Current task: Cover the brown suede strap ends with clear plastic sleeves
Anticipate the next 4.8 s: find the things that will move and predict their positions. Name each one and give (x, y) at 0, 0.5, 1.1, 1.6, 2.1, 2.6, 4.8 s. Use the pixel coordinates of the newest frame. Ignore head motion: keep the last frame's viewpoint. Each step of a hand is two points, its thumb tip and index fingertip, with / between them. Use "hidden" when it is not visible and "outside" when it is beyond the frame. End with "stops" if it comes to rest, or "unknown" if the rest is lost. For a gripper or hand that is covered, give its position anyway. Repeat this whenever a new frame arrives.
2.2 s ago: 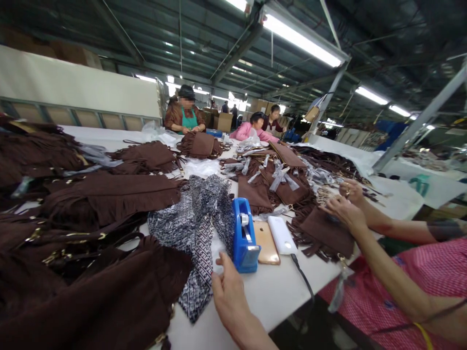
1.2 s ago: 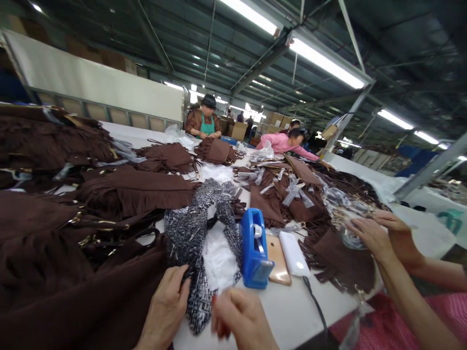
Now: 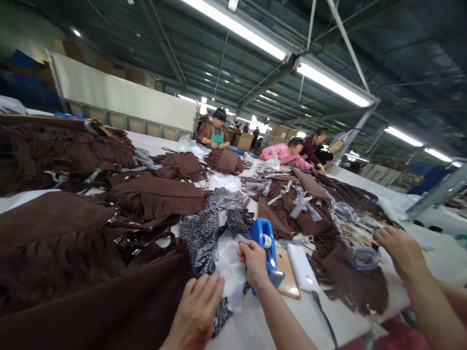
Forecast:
clear plastic sleeve: (232, 252) (246, 254) (246, 260) (262, 252) (260, 265) (245, 268) outside
clear plastic sleeve: hidden hidden hidden (229, 246) (230, 226) (221, 222) (223, 220)
left hand: (212, 296)/(224, 280) (247, 297)/(235, 270) (231, 291)/(238, 284) (223, 252)/(227, 244) (234, 240)/(239, 233) (222, 244)/(230, 231) unknown
right hand: (240, 243)/(240, 245) (257, 245)/(254, 246) (259, 249)/(255, 253) (276, 246)/(272, 250) (274, 258)/(268, 262) (252, 255)/(248, 260) outside

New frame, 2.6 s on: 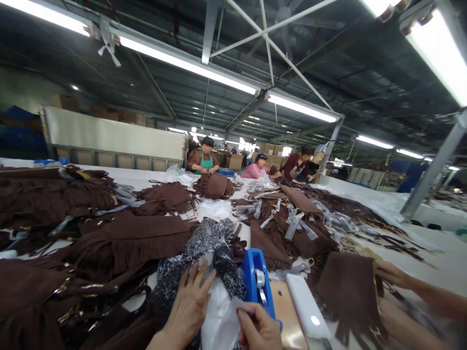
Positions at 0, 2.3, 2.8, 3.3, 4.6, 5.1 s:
brown suede fringed bag: (124, 338) (124, 338) outside outside outside outside
clear plastic sleeve: (230, 326) outside hidden hidden hidden hidden
right hand: (237, 306)/(234, 312) outside unknown

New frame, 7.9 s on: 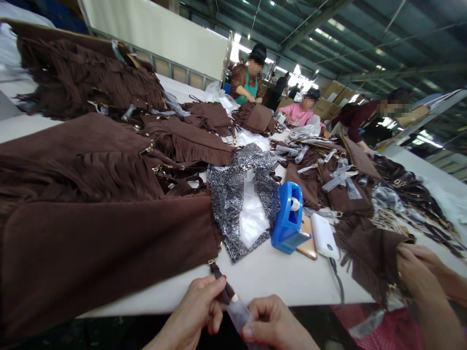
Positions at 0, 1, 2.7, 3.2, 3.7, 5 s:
brown suede fringed bag: (117, 253) (119, 251) (134, 258) (129, 262) (128, 264) (125, 261)
clear plastic sleeve: (240, 316) (225, 294) (212, 322) (198, 328) hidden (200, 313)
left hand: (230, 273)/(229, 295) (227, 286)/(226, 310) (230, 286)/(223, 292) (218, 294)/(221, 302) unknown
right hand: (244, 335)/(253, 337) (221, 298)/(236, 308) unknown

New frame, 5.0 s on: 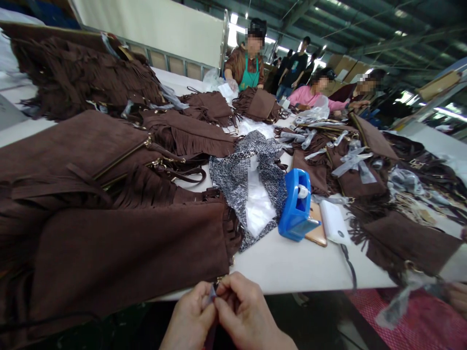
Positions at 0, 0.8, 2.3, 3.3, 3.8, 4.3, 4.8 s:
clear plastic sleeve: (211, 299) (212, 299) (214, 313) (222, 284) (218, 310) (221, 311) (222, 296)
left hand: (222, 296)/(220, 305) (224, 297)/(221, 304) (221, 312)/(220, 277) (218, 284)/(223, 282) (220, 283)/(224, 275) (220, 283)/(223, 276) (219, 276)/(222, 274)
right hand: (223, 305)/(218, 301) (229, 302)/(223, 300) (227, 281)/(224, 278) (229, 276)/(227, 273) (230, 275)/(229, 274) (231, 272)/(231, 271) (231, 272)/(231, 267)

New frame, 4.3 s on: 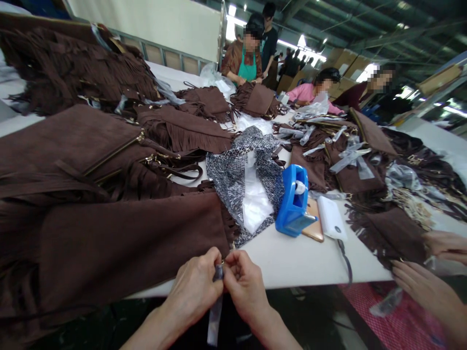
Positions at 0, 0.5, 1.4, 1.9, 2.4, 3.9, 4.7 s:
clear plastic sleeve: (216, 306) (217, 292) (214, 292) (218, 288) (217, 285) (217, 319) (218, 316)
left hand: (216, 279)/(218, 272) (215, 272)/(217, 270) (213, 275)/(216, 271) (212, 276)/(216, 273) (214, 275)/(218, 273) (226, 289)/(222, 297) (228, 290)/(224, 295)
right hand: (226, 268)/(226, 267) (226, 268)/(226, 263) (227, 277)/(225, 266) (232, 274)/(231, 261) (230, 275)/(230, 260) (223, 282)/(224, 296) (230, 290)/(230, 295)

